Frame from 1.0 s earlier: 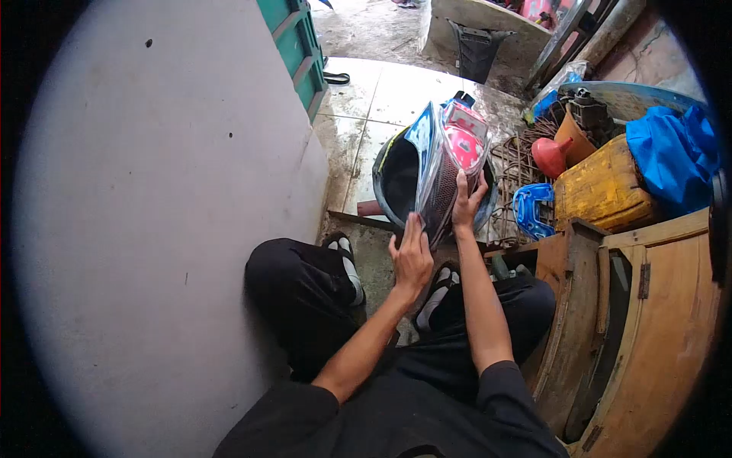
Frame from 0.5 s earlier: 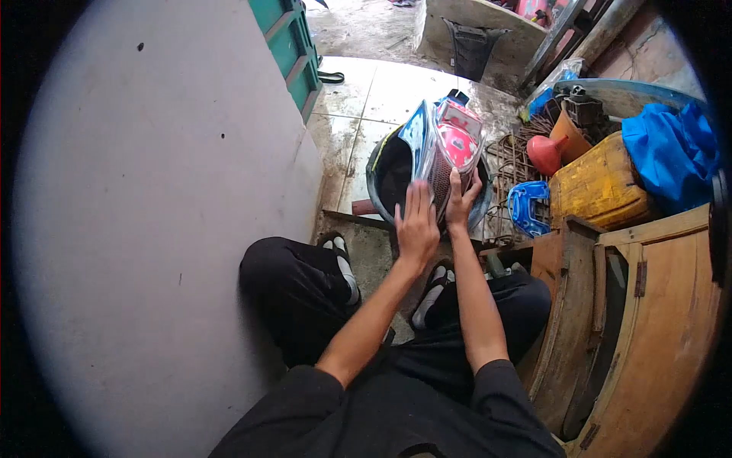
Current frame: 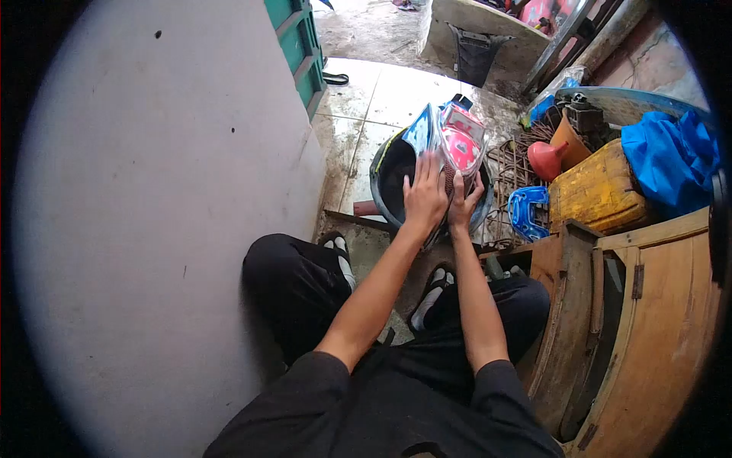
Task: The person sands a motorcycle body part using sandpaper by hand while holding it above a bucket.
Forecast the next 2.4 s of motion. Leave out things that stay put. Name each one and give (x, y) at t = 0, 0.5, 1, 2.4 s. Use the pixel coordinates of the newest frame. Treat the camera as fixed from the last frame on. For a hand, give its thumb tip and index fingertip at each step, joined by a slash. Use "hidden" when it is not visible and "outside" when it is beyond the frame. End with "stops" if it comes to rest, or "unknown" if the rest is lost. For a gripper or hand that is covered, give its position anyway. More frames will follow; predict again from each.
small piece of sandpaper: (430, 159) (431, 154) (425, 178) (416, 202)
left hand: (442, 177)/(432, 153) (440, 169)/(430, 146) (436, 194)/(427, 170) (427, 222)/(417, 198)

